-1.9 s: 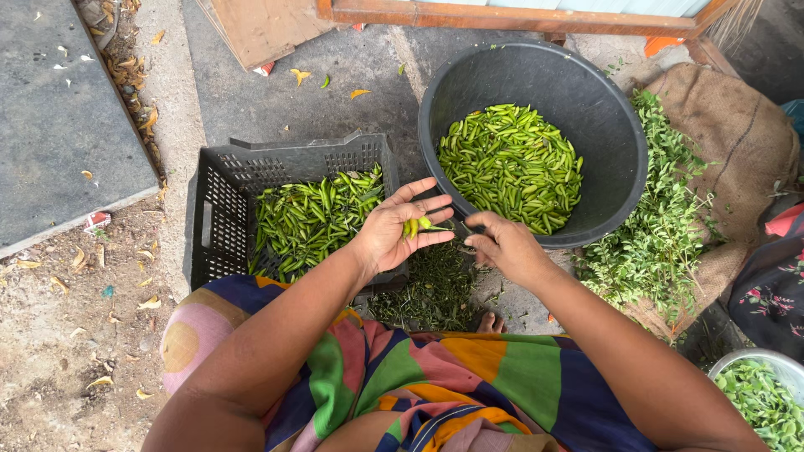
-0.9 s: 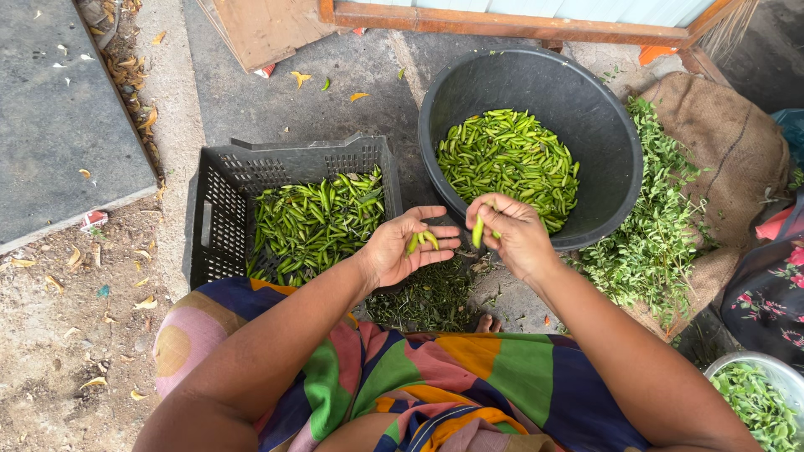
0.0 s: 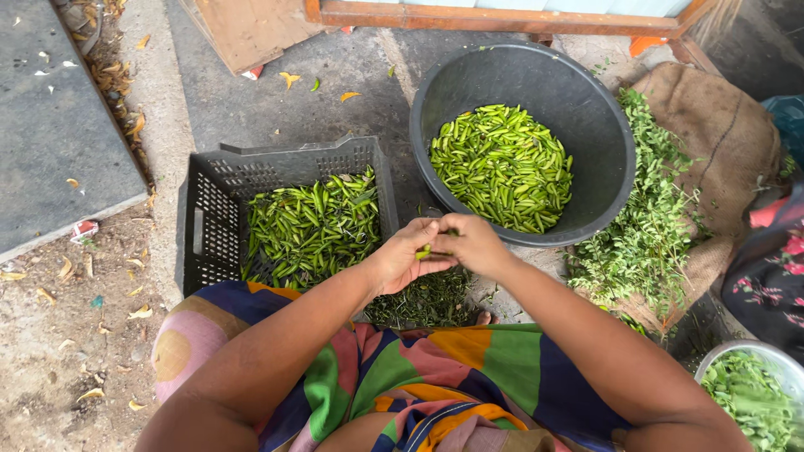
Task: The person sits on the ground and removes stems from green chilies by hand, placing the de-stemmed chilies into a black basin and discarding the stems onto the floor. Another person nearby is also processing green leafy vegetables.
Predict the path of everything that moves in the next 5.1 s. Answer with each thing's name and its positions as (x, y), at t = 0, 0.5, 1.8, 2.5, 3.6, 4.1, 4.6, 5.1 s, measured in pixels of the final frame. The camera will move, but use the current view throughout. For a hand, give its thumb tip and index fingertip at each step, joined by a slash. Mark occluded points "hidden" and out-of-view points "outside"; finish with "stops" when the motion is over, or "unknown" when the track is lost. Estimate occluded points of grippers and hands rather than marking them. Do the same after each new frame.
small bunch of green chilies: (423, 252) hidden (404, 236) hidden hidden hidden hidden hidden
left hand: (432, 222)/(444, 227) (425, 223)/(430, 224) (408, 210)/(413, 216) (394, 201)/(404, 181) (384, 292)/(349, 264) (391, 300)/(369, 291) (380, 304)/(370, 296) (347, 197)/(343, 188)
right hand: (433, 240)/(434, 240) (459, 226)/(462, 223) (504, 191)/(505, 173) (519, 199)/(518, 201) (492, 210)/(493, 203) (496, 224)/(496, 218) (501, 286)/(503, 280) (446, 249)/(439, 235)

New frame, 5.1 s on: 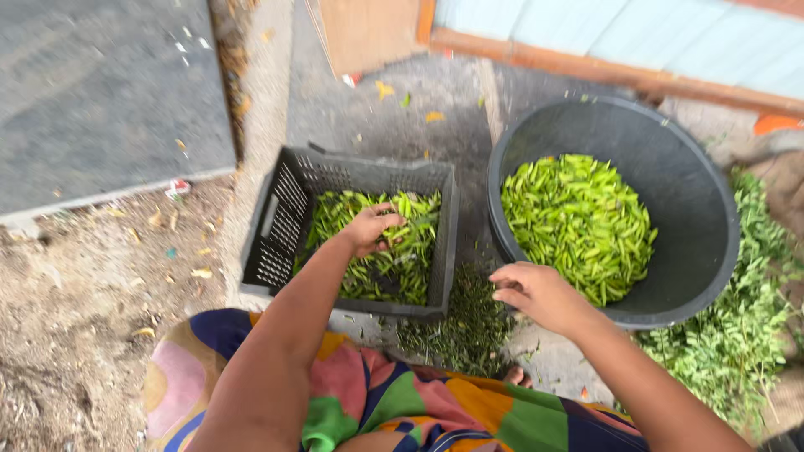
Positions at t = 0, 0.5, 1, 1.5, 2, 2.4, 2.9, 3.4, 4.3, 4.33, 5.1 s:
handful of green chilies: (391, 231) (412, 222) (430, 225) (459, 242) (462, 257) (457, 255) (446, 250) (393, 230) (378, 216) (379, 218) (435, 268)
green chili: hidden hidden (470, 208) (506, 245) hidden hidden hidden hidden hidden hidden hidden
left hand: (409, 218)/(408, 207) (430, 225)/(430, 220) (446, 226)/(448, 225) (477, 248)/(479, 243) (487, 268)/(484, 265) (482, 273)/(475, 256) (463, 264)/(452, 251) (412, 233)/(406, 224) (399, 217)/(390, 211) (401, 217)/(391, 212) (438, 277)/(431, 263)
right hand: (496, 296)/(492, 279) (436, 206)/(429, 200) (463, 217)/(465, 214) (510, 229)/(504, 219) (557, 229)/(567, 220) (476, 257)/(484, 254) (506, 235)/(507, 240) (507, 241)/(500, 243) unknown

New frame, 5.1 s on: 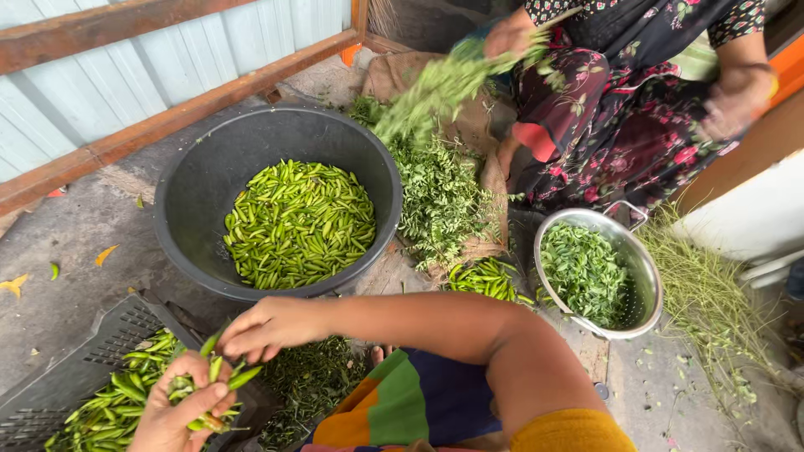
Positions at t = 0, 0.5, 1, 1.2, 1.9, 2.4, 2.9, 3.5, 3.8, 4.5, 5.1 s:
handful of green chilies: (207, 387) (220, 391) (209, 375) (181, 370) (207, 368) (192, 369) (188, 373) (173, 369) (224, 372) (241, 356) (221, 358)
green chili: hidden hidden hidden hidden hidden hidden (234, 361) (242, 324) hidden hidden hidden
left hand: (217, 389)/(199, 387) (243, 404)/(225, 399) (228, 376)/(210, 373) (199, 366)/(180, 366) (214, 350)/(208, 344) (191, 353)/(185, 345) (185, 355)/(176, 355) (169, 360)/(154, 356) (227, 362)/(215, 355) (260, 334)/(261, 330) (208, 325)/(213, 320)
right hand: (233, 347)/(223, 349) (222, 338)/(217, 349) (251, 277)/(250, 288) (258, 303)/(254, 306) (222, 399)/(206, 381) (212, 401)/(216, 378) (218, 390)/(215, 375) (220, 346)/(220, 342) (266, 286)/(260, 293) (258, 317)/(251, 314) (256, 355)/(228, 357)

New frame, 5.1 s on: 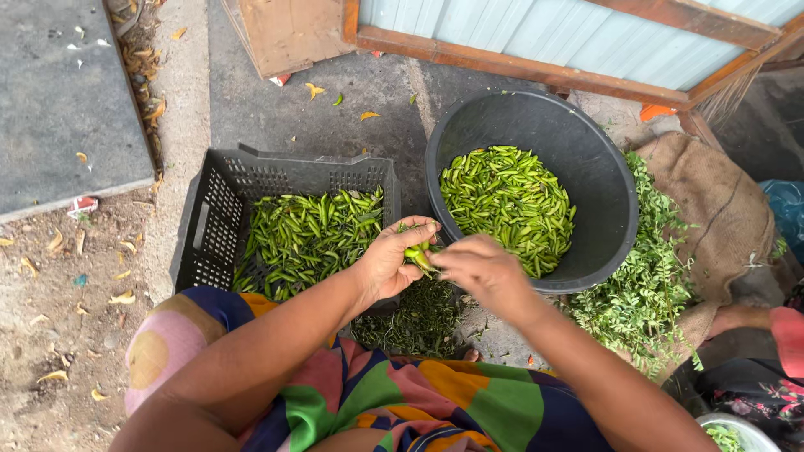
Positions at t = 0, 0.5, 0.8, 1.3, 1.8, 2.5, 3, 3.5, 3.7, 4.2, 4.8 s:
handful of green chilies: (416, 252) (402, 264) (398, 260) (403, 261) (403, 273) (416, 260) (413, 251) (409, 252) (411, 253) (411, 250) (413, 246)
green chili: hidden hidden hidden hidden hidden (446, 266) (452, 249) hidden hidden hidden hidden
left hand: (431, 225)/(433, 224) (422, 241)/(427, 237) (412, 237)/(415, 234) (423, 257)/(430, 243) (424, 292)/(427, 263) (434, 271)/(434, 246) (431, 264)/(429, 243) (432, 266)/(426, 253) (430, 263)/(428, 250) (431, 247)/(429, 242) (424, 238)/(432, 237)
right hand: (446, 276)/(437, 260) (421, 281)/(419, 268) (414, 293)/(413, 283) (501, 222)/(494, 228) (428, 271)/(422, 271) (460, 256)/(454, 250) (458, 241)/(459, 236) (437, 262)/(445, 257) (446, 290)/(440, 281) (435, 272)/(430, 256) (433, 280)/(435, 277)

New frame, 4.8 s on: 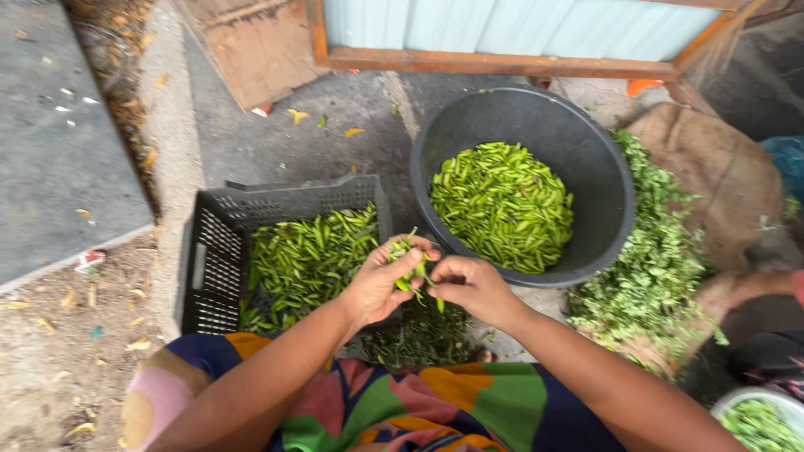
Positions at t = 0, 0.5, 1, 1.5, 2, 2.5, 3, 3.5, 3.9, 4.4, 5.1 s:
handful of green chilies: (407, 260) (406, 261) (410, 263) (412, 259) (417, 265) (417, 274) (411, 273) (402, 258) (403, 260) (400, 262) (412, 271)
few green chilies: hidden hidden hidden hidden hidden (459, 273) (466, 285) (473, 273) (454, 292) hidden hidden
left hand: (416, 251)/(425, 248) (416, 273)/(430, 248) (429, 262)/(430, 256) (428, 262)/(429, 253) (436, 278)/(432, 266) (441, 298)/(430, 281) (436, 287)/(428, 280) (422, 260)/(418, 256) (421, 258)/(417, 257) (418, 256)/(412, 259) (411, 237)/(429, 262)
right hand: (432, 291)/(434, 287) (468, 253)/(468, 255) (435, 270)/(436, 272) (465, 252)/(464, 258) (452, 272)/(450, 255) (436, 280)/(441, 283) (449, 266)/(449, 268) (460, 256)/(460, 262) (437, 265)/(433, 268) (442, 272)/(432, 274) (414, 294)/(418, 276)

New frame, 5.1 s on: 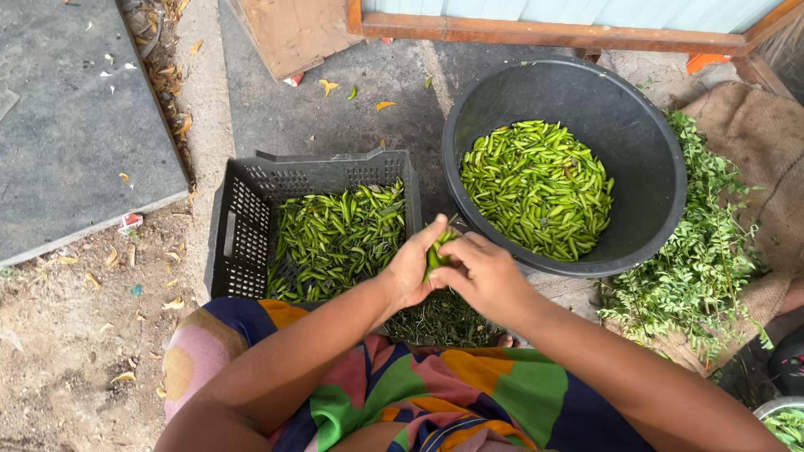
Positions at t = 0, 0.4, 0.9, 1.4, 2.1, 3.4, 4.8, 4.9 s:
handful of green chilies: (438, 251) (442, 261) (444, 239) (434, 233) (439, 235) (448, 253) (443, 251) (448, 259)
left hand: (439, 217)/(456, 243) (449, 250)/(457, 243) (457, 248)/(460, 235) (460, 247)/(451, 237) (461, 252)/(451, 240) (466, 268)/(469, 258) (466, 260)/(473, 253) (467, 272)/(473, 263)
right hand: (439, 275)/(445, 257) (459, 255)/(459, 248) (518, 223)/(508, 226) (471, 248)/(463, 233) (498, 261)/(483, 240) (473, 254)/(460, 236) (478, 241)/(481, 241) (478, 241)/(479, 243)

